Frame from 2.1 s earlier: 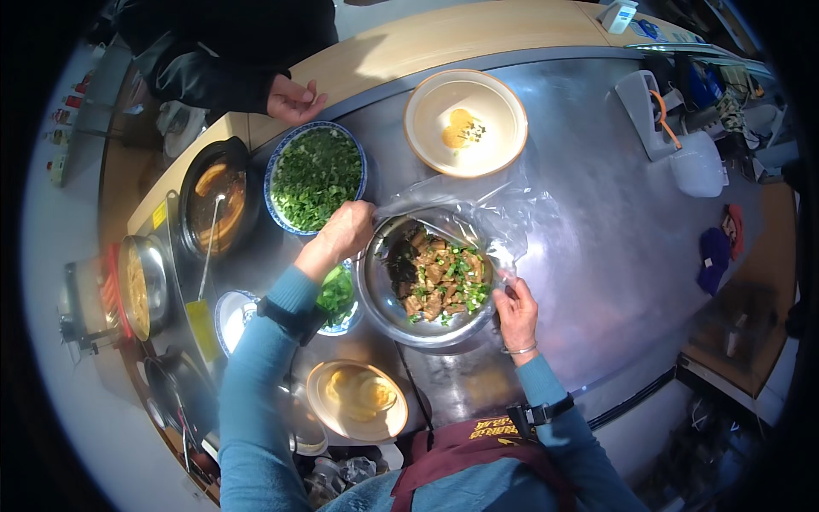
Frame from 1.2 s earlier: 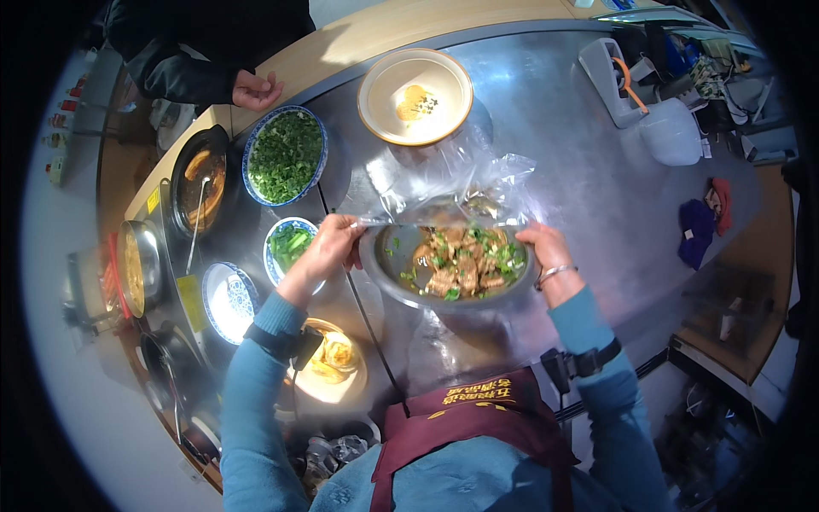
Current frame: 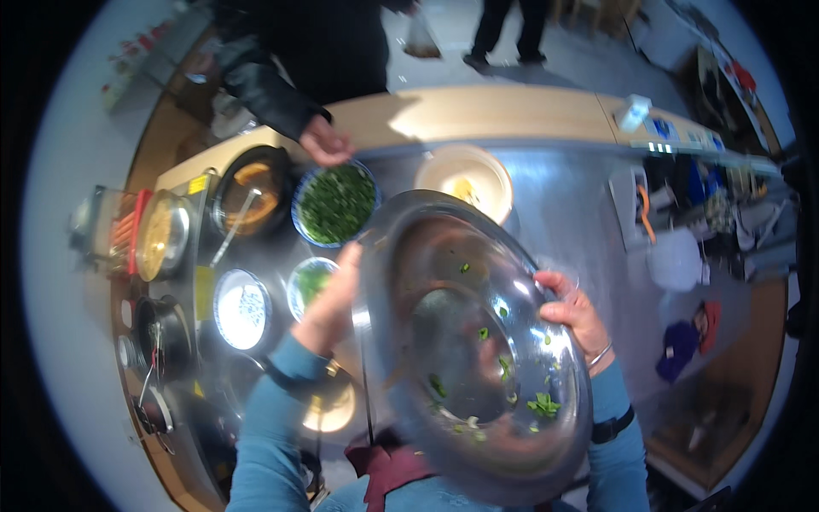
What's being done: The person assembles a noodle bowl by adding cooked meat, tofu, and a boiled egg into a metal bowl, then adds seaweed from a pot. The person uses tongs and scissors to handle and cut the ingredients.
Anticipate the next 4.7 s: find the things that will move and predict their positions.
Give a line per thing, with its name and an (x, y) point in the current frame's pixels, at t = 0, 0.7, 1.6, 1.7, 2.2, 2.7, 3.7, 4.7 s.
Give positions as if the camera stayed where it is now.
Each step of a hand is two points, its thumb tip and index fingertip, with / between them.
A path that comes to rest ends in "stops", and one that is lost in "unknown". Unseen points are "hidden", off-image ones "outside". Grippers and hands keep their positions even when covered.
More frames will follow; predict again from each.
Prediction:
stainless steel bowl: (471, 346) (402, 171) (391, 168) (395, 191) (396, 388) (468, 289) (498, 323) (366, 333)
clear plastic bag: hidden (465, 291) (436, 275) (452, 293) (432, 232) (365, 230) (183, 73) (183, 73)
left hand: (375, 253)/(386, 250) (485, 255)/(494, 245) (414, 234)/(407, 209) (404, 258)/(401, 228) (377, 205)/(444, 193) (357, 169)/(359, 153) unknown
right hand: (545, 313)/(535, 281) (476, 212)/(483, 175) (473, 198)/(493, 156) (480, 213)/(502, 165) (436, 318)/(403, 261) (545, 276)/(552, 214) (569, 330)/(569, 273) (408, 369)/(430, 318)

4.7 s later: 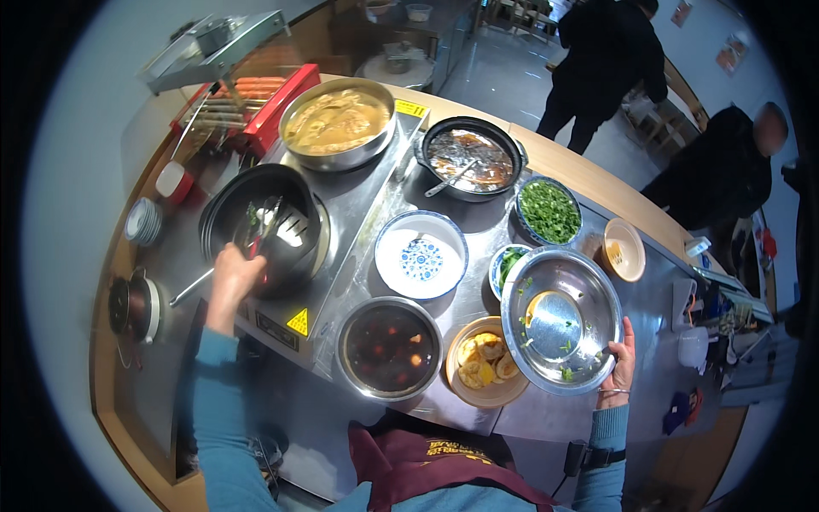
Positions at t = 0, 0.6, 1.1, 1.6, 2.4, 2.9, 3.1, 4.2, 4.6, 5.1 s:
stainless steel bowl: (561, 320) (576, 314) (577, 322) (574, 324) (574, 316) (562, 309) (556, 306) (489, 265) (473, 271) (476, 280)
black-handled metal tongs: (256, 230) (398, 184) (455, 164) (451, 176) (391, 275) (371, 298) (361, 291) (454, 229) (406, 242) (307, 128)
small metal ladle: (452, 178) (452, 178) (452, 178) (456, 196) (412, 261) (382, 292) (385, 278) (385, 266) stops
left hand: (258, 259)/(238, 257) (394, 237)/(380, 222) (433, 200)/(419, 183) (439, 190)/(432, 195) (373, 317)/(372, 329) (357, 323)/(356, 335) (343, 315)/(343, 328) (465, 287)/(451, 276) (391, 295)/(377, 262) (273, 155)/(269, 138)
right hand: (609, 346)/(621, 316) (615, 336)/(622, 315) (614, 344)/(619, 325) (614, 345)/(619, 327) (610, 339)/(615, 322) (605, 331)/(609, 309) (600, 328)/(605, 307) (547, 273)/(553, 245) (524, 277)/(530, 250) (521, 290)/(519, 279)

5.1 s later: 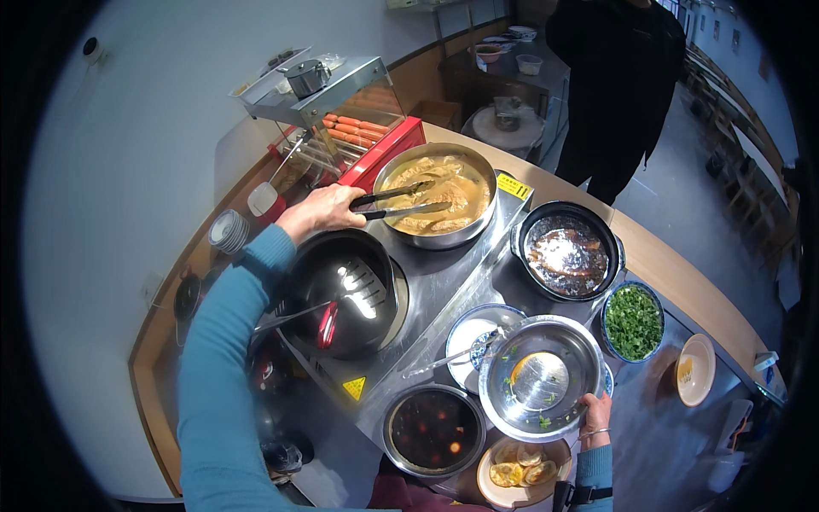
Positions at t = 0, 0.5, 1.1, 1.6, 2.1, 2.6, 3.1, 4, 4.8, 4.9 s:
stainless steel bowl: (541, 379) (561, 362) (557, 314) (541, 268) (516, 242) (507, 245) (561, 326) (581, 341) (576, 342) (572, 342)
black-handled metal tongs: (399, 202) (402, 192) (409, 195) (377, 164) (368, 141) (455, 282) (390, 233) (400, 194) (409, 196) (408, 195)
flat folded tofu sheet: (448, 195) (448, 195) (454, 203) (432, 177) (420, 143) (507, 259) (563, 334) (578, 353) (574, 353) (570, 354)
left hand: (361, 223)/(361, 200) (356, 194)/(369, 187) (371, 194)/(382, 187) (334, 171)/(345, 168) (323, 155)/(336, 149) (397, 307)/(407, 276) (363, 265)/(356, 246) (361, 204)/(365, 187) (374, 206)/(375, 194) (375, 206)/(376, 194)
right hand: (582, 398)/(584, 387) (599, 392)/(601, 384) (601, 346)/(600, 339) (588, 293)/(587, 289) (561, 261)/(562, 259) (546, 277)/(547, 270) (601, 355)/(597, 345) (613, 376)/(612, 366) (609, 378)/(603, 369) (606, 377)/(601, 368)

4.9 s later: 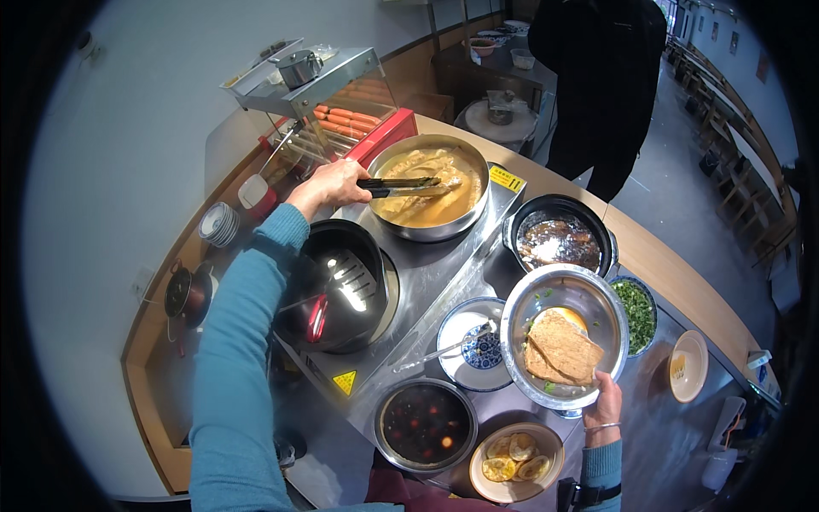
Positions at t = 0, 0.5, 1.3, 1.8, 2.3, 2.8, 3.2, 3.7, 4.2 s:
stainless steel bowl: (564, 337) (532, 287) (515, 264) (505, 253) (539, 310) (608, 382) (614, 372) (611, 365) (613, 364)
black-handled metal tongs: (399, 187) (383, 170) (376, 176) (405, 199) (458, 266) (518, 267) (523, 266) (520, 269) (548, 263)
flat folded tofu sheet: (562, 348) (533, 301) (515, 278) (505, 266) (538, 331) (604, 399) (610, 389) (606, 381) (608, 381)
long tofu roll: (444, 186) (425, 165) (417, 162) (475, 189) (545, 293) (616, 367) (621, 358) (619, 351) (619, 349)
left hand: (365, 198)/(367, 185) (348, 186)/(347, 184) (345, 195)/(343, 194) (358, 224)/(362, 205) (398, 306)/(403, 270) (492, 286)/(476, 270) (494, 282)/(493, 251) (487, 282)/(498, 249) (513, 278)/(512, 260)
right hand: (599, 372)/(593, 363) (575, 320)/(572, 315) (556, 293)/(553, 288) (543, 284)/(543, 272) (574, 352)/(578, 338) (629, 421)/(633, 411) (632, 411)/(636, 401) (631, 403)/(634, 397) (633, 402)/(636, 393)

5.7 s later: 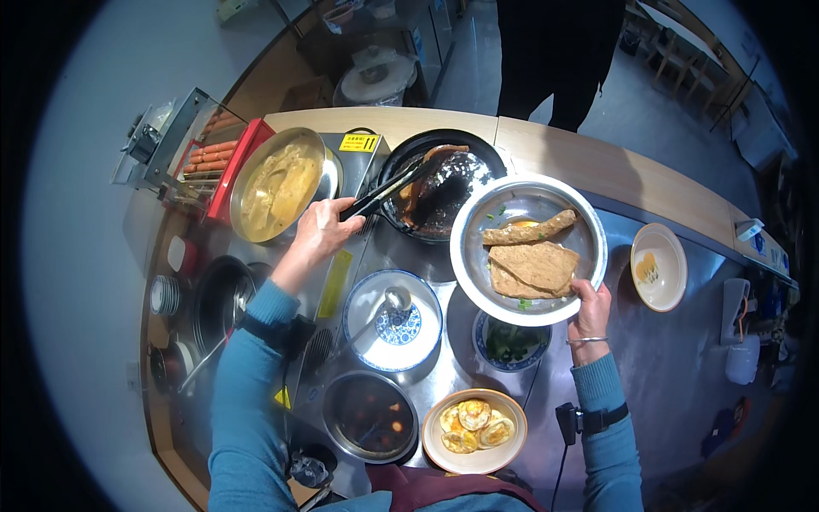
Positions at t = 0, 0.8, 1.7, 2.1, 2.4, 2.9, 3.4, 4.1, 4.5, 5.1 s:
stainless steel bowl: (529, 250) (522, 235) (573, 262) (571, 263) (568, 264) (569, 263) (567, 264) (549, 249) (515, 228) (509, 247)
black-handled metal tongs: (386, 191) (482, 281) (422, 205) (409, 213) (398, 211) (418, 193) (419, 181) (404, 177) (385, 171) (484, 272)
flat folded tofu sheet: (532, 270) (523, 270) (568, 292) (567, 293) (565, 293) (565, 293) (564, 292) (551, 279) (517, 257) (515, 287)
long tofu roll: (530, 230) (533, 213) (584, 243) (582, 243) (581, 244) (580, 243) (579, 243) (561, 228) (525, 205) (547, 214)
braised pork belly slice: (422, 177) (521, 235) (571, 266) (568, 265) (566, 265) (566, 263) (564, 260) (549, 245) (514, 224) (532, 270)
braised pork belly slice: (427, 168) (427, 168) (427, 168) (427, 168) (427, 168) (420, 170) (432, 167) (433, 166) (428, 144) (502, 230)
thin braised pork slice: hidden hidden (439, 227) (460, 203) (452, 192) (424, 211) (424, 211) (424, 211) hidden hidden
left hand: (360, 218)/(352, 199) (431, 328)/(436, 285) (392, 238)/(387, 217) (375, 236)/(365, 228) (369, 236)/(359, 226) (393, 216)/(379, 200) (395, 211)/(390, 205) (385, 208)/(376, 193) (364, 205)/(355, 184) (429, 331)/(429, 290)
right hand: (575, 281)/(575, 267) (563, 271)/(567, 258) (611, 305)/(613, 292) (610, 305)/(611, 290) (608, 306)/(610, 289) (609, 305)/(610, 290) (607, 305)/(609, 289) (594, 288)/(596, 275) (562, 258)/(564, 243) (555, 286)/(558, 272)

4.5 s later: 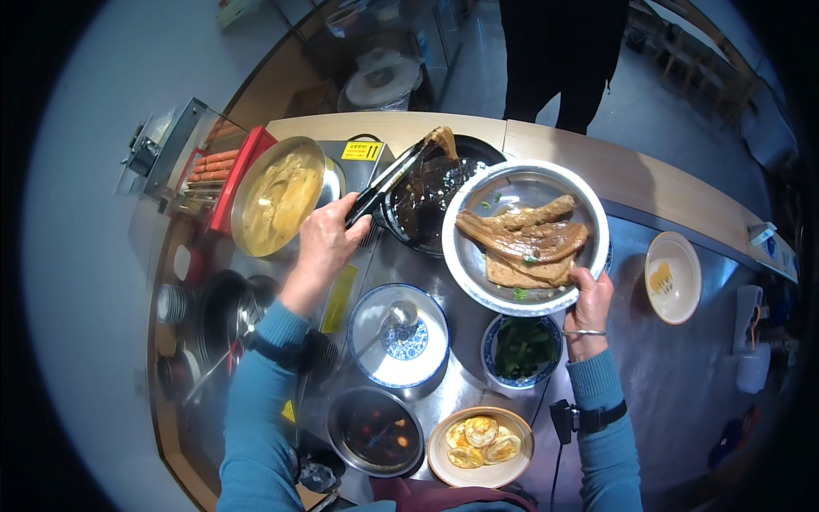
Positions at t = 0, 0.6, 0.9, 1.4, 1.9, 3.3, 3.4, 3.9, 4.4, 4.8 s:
stainless steel bowl: (525, 238) (518, 259) (574, 323) (593, 402) (587, 409) (592, 401) stops
black-handled metal tongs: (386, 182) (491, 289) (507, 368) (575, 433) (601, 441) (460, 478) (455, 480) (519, 476) (450, 471) (438, 470)
flat folded tofu sheet: (526, 271) (525, 303) (575, 373) (587, 436) (582, 445) stops
long tofu roll: (535, 214) (558, 224) (619, 290) (627, 384) hidden hidden hidden hidden hidden hidden
braised pork belly slice: (522, 242) (564, 333) (653, 492) (641, 495) outside outside stops
braised pork belly slice: (433, 151) (514, 246) (586, 317) (609, 404) (600, 407) (604, 397) stops
fried egg: hidden hidden hidden hidden (484, 436) (476, 422) (474, 423) (583, 413) stops
left hand: (365, 217)/(356, 195) (433, 350)/(433, 309) (433, 412)/(448, 378) (520, 454)/(540, 431) (559, 457)/(561, 452) (445, 509)/(438, 496) outside/(435, 497) (497, 509)/(493, 493) (431, 499)/(422, 488) (418, 500)/(409, 488)
right hand: (573, 270)/(575, 254) (565, 299)/(569, 284) (609, 370)/(616, 354) (608, 436)/(615, 423) (599, 443)/(608, 430) (614, 427)/(609, 422) stops

